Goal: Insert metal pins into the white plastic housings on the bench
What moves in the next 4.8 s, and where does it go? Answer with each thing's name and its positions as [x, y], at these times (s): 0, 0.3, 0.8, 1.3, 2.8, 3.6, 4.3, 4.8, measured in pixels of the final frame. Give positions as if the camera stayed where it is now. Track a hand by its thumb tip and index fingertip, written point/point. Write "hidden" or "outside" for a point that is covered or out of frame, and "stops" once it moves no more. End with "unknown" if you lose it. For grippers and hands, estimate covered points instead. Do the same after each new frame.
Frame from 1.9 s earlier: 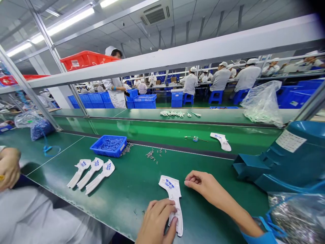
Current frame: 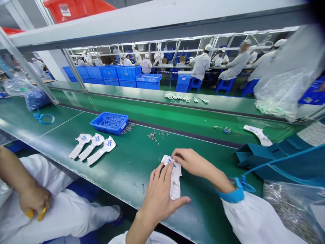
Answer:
left hand: [191, 201]/[174, 163] [189, 200]/[172, 162] [180, 187]/[168, 161] [140, 166]/[152, 154] [181, 191]/[171, 165] [187, 198]/[171, 164] [174, 187]/[169, 170] [170, 184]/[164, 169]
right hand: [173, 157]/[170, 160] [159, 145]/[157, 145] [180, 164]/[179, 160] [194, 179]/[188, 173] [181, 179]/[176, 165] [177, 179]/[170, 170] [178, 183]/[172, 167] [181, 168]/[174, 167]

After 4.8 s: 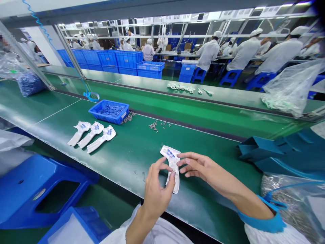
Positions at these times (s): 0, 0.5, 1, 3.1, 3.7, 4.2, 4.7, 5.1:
white plastic housing with blue print: [173, 167] [174, 166] [174, 166] [212, 115] [211, 108] [228, 110] stops
white plastic housing with blue print: [102, 138] [102, 138] [102, 138] [102, 138] [102, 138] [102, 138] [108, 145] [154, 165]
white plastic housing with blue print: [91, 134] [91, 134] [91, 134] [91, 134] [91, 134] [91, 134] [97, 138] [139, 153]
white plastic housing with blue print: [79, 133] [79, 133] [79, 133] [79, 133] [79, 133] [79, 133] [83, 135] [120, 150]
left hand: [170, 173]/[166, 158] [170, 173]/[165, 159] [171, 173]/[167, 159] [183, 114]/[184, 106] [198, 110]/[195, 107] [117, 144]/[118, 136] [101, 148]/[96, 139] [147, 169]/[137, 152]
right hand: [184, 158]/[176, 157] [181, 170]/[177, 159] [178, 169]/[175, 166] [200, 141]/[198, 141] [199, 144]/[196, 147] [189, 138]/[190, 131] [183, 119]/[187, 116] [153, 132]/[153, 124]

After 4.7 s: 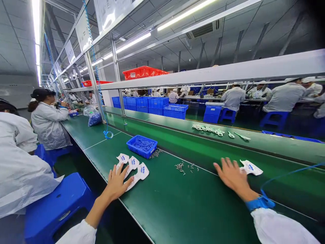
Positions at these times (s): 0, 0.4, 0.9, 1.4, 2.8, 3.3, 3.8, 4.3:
white plastic housing with blue print: [138, 176] [184, 213] [214, 219] [214, 219] [223, 236] [221, 232] stops
white plastic housing with blue print: [131, 167] [167, 193] [188, 202] stops
white plastic housing with blue print: [121, 161] [149, 184] [165, 188] stops
left hand: [132, 178]/[129, 167] [175, 216]/[165, 191] [206, 243]/[202, 225] outside/[208, 237] outside [184, 171]/[187, 169] [165, 157]/[164, 150] [163, 157]/[161, 151]
right hand: [215, 164]/[219, 161] [181, 172]/[180, 163] [195, 180]/[190, 174] [216, 185]/[209, 182] [254, 214]/[248, 202] [220, 192]/[215, 179] [190, 175]/[189, 165] [185, 178]/[182, 171]

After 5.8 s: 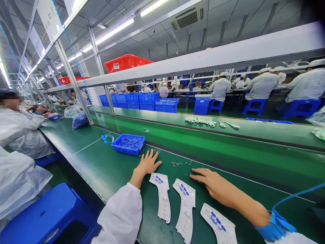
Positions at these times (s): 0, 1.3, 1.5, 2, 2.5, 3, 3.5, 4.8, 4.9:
white plastic housing with blue print: [221, 226] [221, 226] [221, 226] [221, 226] [221, 226] [221, 226] [221, 226] [228, 241] [228, 241]
small metal pin: hidden [248, 206] [249, 207] [242, 209] [246, 228] outside outside hidden hidden
left hand: [162, 161]/[158, 152] [171, 175]/[170, 176] [190, 208]/[188, 200] [222, 235]/outside outside outside outside outside/[238, 222] outside/[237, 221]
right hand: [208, 185]/[190, 178] [256, 210]/[253, 210] [256, 209]/[254, 213] [248, 210]/[248, 215] [249, 226]/[251, 235] outside outside outside outside

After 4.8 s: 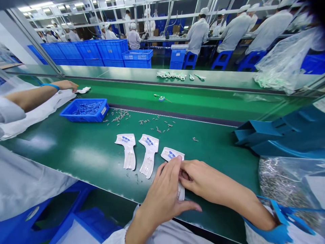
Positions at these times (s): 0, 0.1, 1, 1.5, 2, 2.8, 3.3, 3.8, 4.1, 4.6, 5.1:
small metal pin: hidden hidden [195, 141] [198, 147] [188, 158] [188, 159] [188, 157] [184, 154] [182, 153] [187, 152] [186, 154]
left hand: [204, 216]/[184, 157] [203, 216]/[183, 157] [201, 211]/[181, 157] [192, 192]/[176, 155] [185, 162]/[182, 146] [187, 162]/[185, 149] [184, 159]/[183, 150] [181, 154]/[176, 149] [180, 153]/[176, 148] [185, 158]/[186, 151] [184, 157]/[186, 156]
right hand: [180, 176]/[184, 183] [180, 176]/[183, 182] [200, 142]/[198, 143] [200, 149]/[200, 153] [189, 156]/[190, 162] [190, 157]/[191, 162] [189, 156]/[190, 161] [187, 157]/[186, 159] [185, 157]/[182, 160] [188, 151]/[188, 155] [187, 153]/[187, 157]

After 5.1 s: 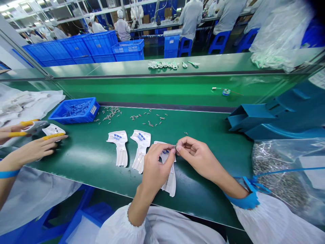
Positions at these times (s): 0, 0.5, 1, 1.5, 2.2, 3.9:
left hand: [174, 150]/[176, 149] [171, 150]/[173, 152] [174, 150]/[174, 145] [172, 150]/[174, 149] [172, 151]/[175, 150] [135, 136]/[153, 133]
right hand: [176, 146]/[177, 150] [178, 150]/[177, 151] [177, 148]/[177, 151] [177, 149]/[177, 151] [179, 146]/[181, 154] [223, 123]/[221, 120]

